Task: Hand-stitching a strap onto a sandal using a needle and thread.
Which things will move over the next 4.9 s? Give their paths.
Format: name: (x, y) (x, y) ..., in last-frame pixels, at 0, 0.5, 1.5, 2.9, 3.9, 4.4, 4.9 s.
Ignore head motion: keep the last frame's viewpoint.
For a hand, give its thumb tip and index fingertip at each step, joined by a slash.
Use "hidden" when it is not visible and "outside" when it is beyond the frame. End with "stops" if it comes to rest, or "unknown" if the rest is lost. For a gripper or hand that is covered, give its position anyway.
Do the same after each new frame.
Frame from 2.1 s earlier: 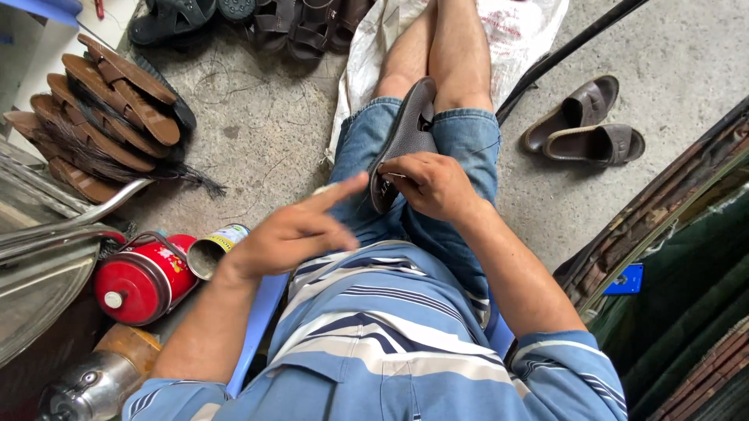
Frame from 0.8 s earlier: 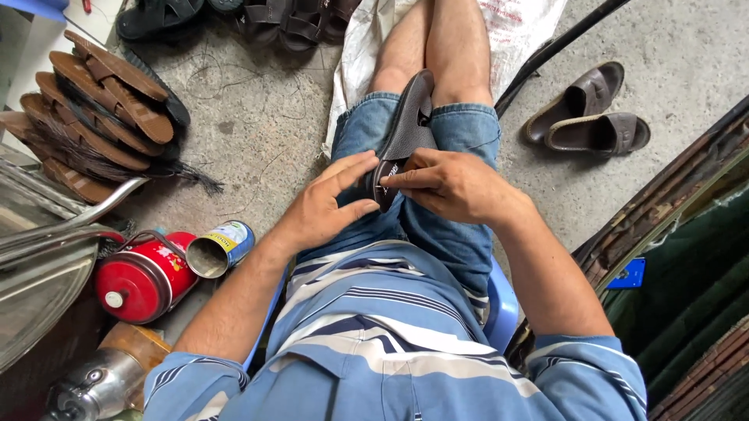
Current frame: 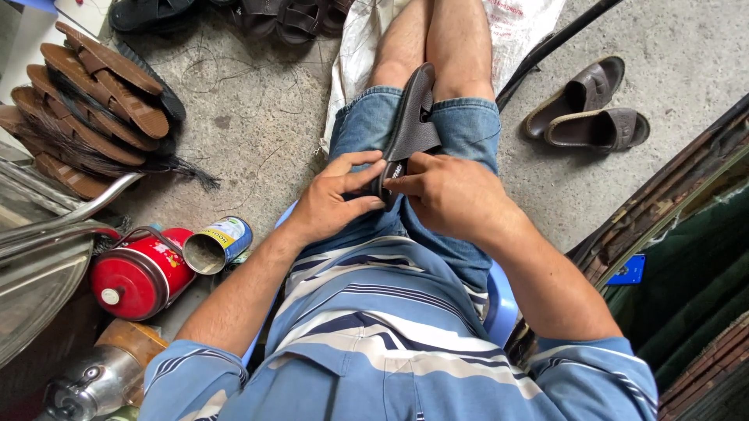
stitching awl needle: (390, 191) (393, 173) (379, 192) (396, 192) (409, 199) hidden hidden
left hand: (382, 202)/(385, 161) (386, 201)/(386, 156) (360, 206)/(359, 180) (376, 207)/(378, 200) (372, 217)/(379, 214) (368, 218)/(370, 213) (349, 207)/(356, 194)
right hand: (409, 191)/(384, 190) (398, 188)/(395, 184) (394, 197)/(378, 186) (390, 201)/(392, 195) (390, 210)/(391, 205) (474, 194)/(491, 198) (430, 190)/(424, 174)

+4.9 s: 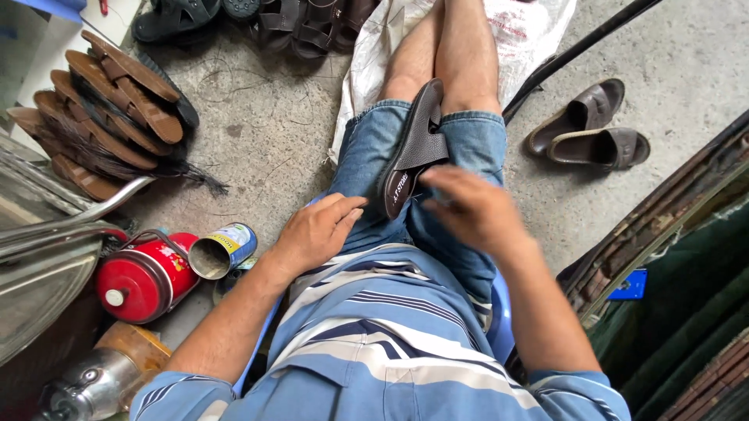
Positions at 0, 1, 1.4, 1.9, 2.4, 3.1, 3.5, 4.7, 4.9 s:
dark brown leather sandal: (415, 145) (411, 147) (401, 137) (400, 136) (417, 143) (423, 146) (424, 142) (421, 143) (420, 147)
stitching awl needle: hidden hidden (421, 168) (421, 167) (414, 181) (405, 201) (403, 196) (396, 200) (393, 204)
left hand: (358, 211)/(365, 199) (350, 208)/(364, 194) (356, 198)/(353, 157) (339, 183)/(350, 159) (389, 219)/(387, 174) (391, 210)/(398, 170) (393, 212)/(399, 171) (364, 220)/(369, 213) (364, 226)/(370, 221)
right hand: (436, 197)/(431, 181) (382, 187)/(381, 182) (381, 197)/(380, 191) (382, 190)/(380, 189) (412, 237)/(416, 236) (424, 208)/(403, 197) (422, 202)/(400, 190) (412, 207)/(406, 203) (409, 209)/(403, 205)

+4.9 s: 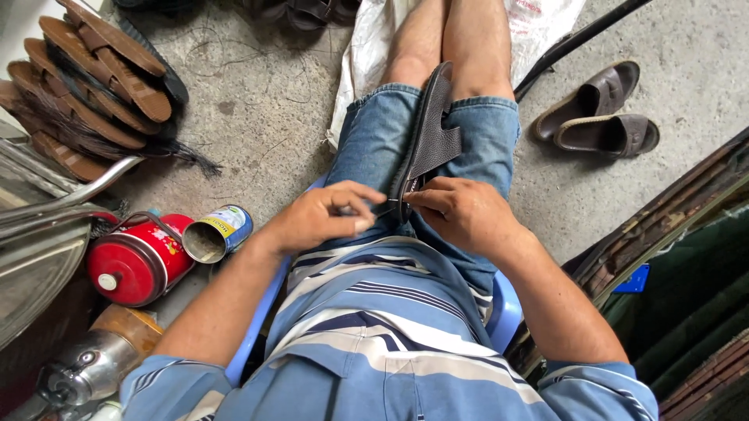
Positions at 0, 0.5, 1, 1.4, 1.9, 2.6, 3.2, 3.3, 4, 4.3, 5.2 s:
stitching awl needle: (398, 200) (400, 203) (433, 196) (435, 191) (405, 203) (411, 196) (416, 190) (415, 191) (421, 181) (403, 198) (404, 200)
left hand: (367, 224)/(373, 219) (386, 220)/(399, 193) (410, 209)/(414, 198) (401, 201)/(406, 189) (394, 222)/(397, 216) (370, 221)/(377, 195) (359, 253)/(370, 263) (362, 246)/(369, 237) (322, 156)/(319, 148) (387, 210)/(399, 170) (398, 213)/(406, 172)
right hand: (415, 206)/(409, 201) (417, 215)/(401, 201) (458, 211)/(432, 185) (417, 202)/(418, 186) (407, 205)/(412, 200) (706, 153)/(698, 129) (406, 190)/(398, 185) (403, 189)/(397, 185) (435, 210)/(422, 186) (423, 205)/(403, 194) (430, 209)/(404, 196)

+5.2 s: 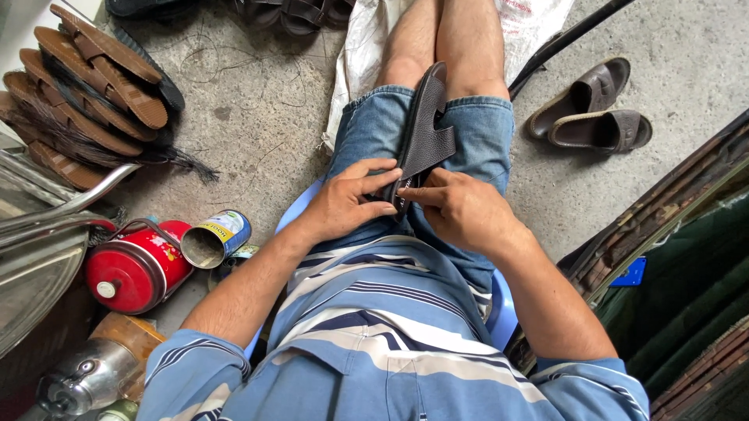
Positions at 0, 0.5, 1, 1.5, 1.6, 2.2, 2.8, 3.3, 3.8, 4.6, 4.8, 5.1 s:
stitching awl needle: (400, 196) (409, 197) (404, 197) (402, 199) (397, 199) (408, 194) (420, 188) hidden hidden (419, 180) (420, 181) (418, 186)
left hand: (395, 210)/(402, 169) (406, 213)/(409, 171) (340, 241)/(349, 235) (381, 205)/(389, 194) (375, 204)/(381, 189) (391, 210)/(407, 190) (412, 202)/(417, 192) (390, 221)/(396, 214) (375, 217)/(385, 191) (385, 226)/(390, 188) (384, 208)/(381, 182) (359, 187)/(373, 177)
right hand: (427, 206)/(400, 193) (418, 206)/(409, 199) (420, 206)/(407, 199) (416, 209)/(405, 200) (415, 209)/(404, 199) (461, 214)/(430, 188) (422, 211)/(419, 173) (408, 203)/(418, 202) (732, 156)/(713, 129) (405, 180)/(406, 171) (405, 182)/(405, 175) (411, 194)/(412, 188)

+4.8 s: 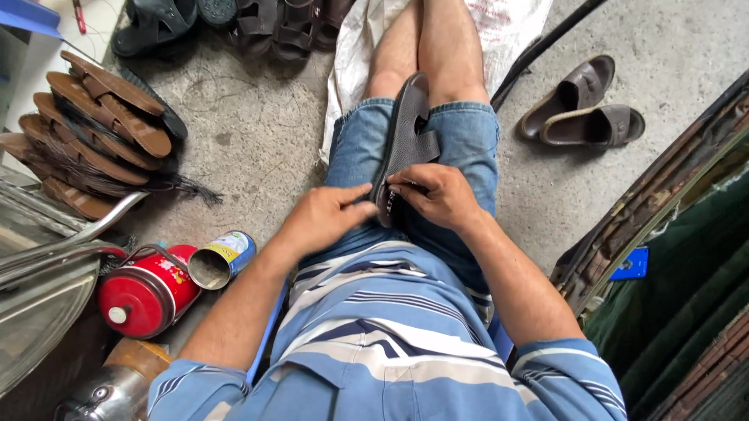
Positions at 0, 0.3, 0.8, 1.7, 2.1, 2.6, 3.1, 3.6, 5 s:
dark brown leather sandal: (406, 145) (404, 143) (404, 144) (406, 143) (412, 144) (421, 148) (432, 153) (424, 147) (408, 146)
stitching awl needle: (405, 185) (403, 189) (395, 194) (393, 192) (399, 196) (409, 199) (420, 216) (405, 197) (401, 204)
left hand: (372, 214)/(369, 189) (347, 195)/(361, 185) (372, 202)/(384, 165) (382, 210)/(391, 165) (392, 213)/(399, 167) (405, 216)/(411, 171) (417, 229)/(425, 188) (402, 210)/(411, 169) (369, 210)/(401, 189)
right hand: (390, 187)/(390, 180) (396, 198)/(397, 192) (415, 199)/(396, 188) (416, 197)/(392, 186) (423, 201)/(397, 191) (422, 207)/(408, 198) (440, 225)/(428, 213) (422, 206)/(409, 195) (420, 212)/(398, 195)

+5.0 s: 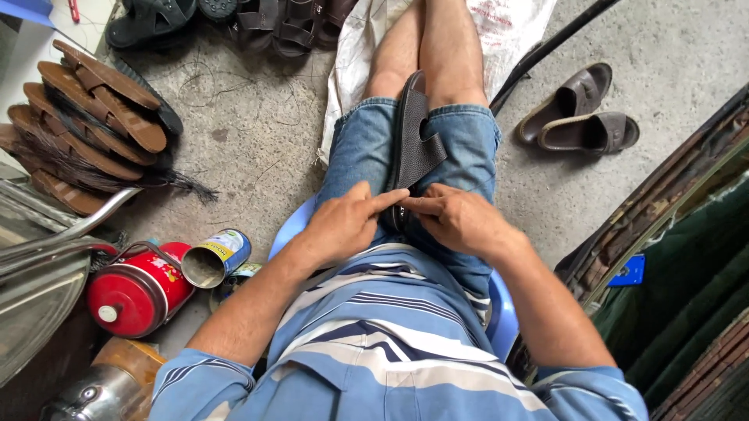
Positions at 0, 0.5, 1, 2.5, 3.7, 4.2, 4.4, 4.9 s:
stitching awl needle: (404, 208) (420, 198) (416, 200) (413, 190) (401, 196) (400, 196) (401, 195) (392, 193)
left hand: (372, 214)/(404, 193) (407, 212)/(411, 195) (394, 220)/(398, 213) (381, 222)/(382, 193) (391, 209)/(400, 159) (394, 212)/(401, 163) (396, 211)/(402, 164) (372, 203)/(379, 178)
right hand: (422, 217)/(401, 199) (453, 215)/(426, 193) (411, 208)/(413, 213) (406, 191)/(407, 187) (419, 198)/(400, 189) (423, 200)/(402, 193) (421, 204)/(404, 198) (407, 199)/(399, 192)

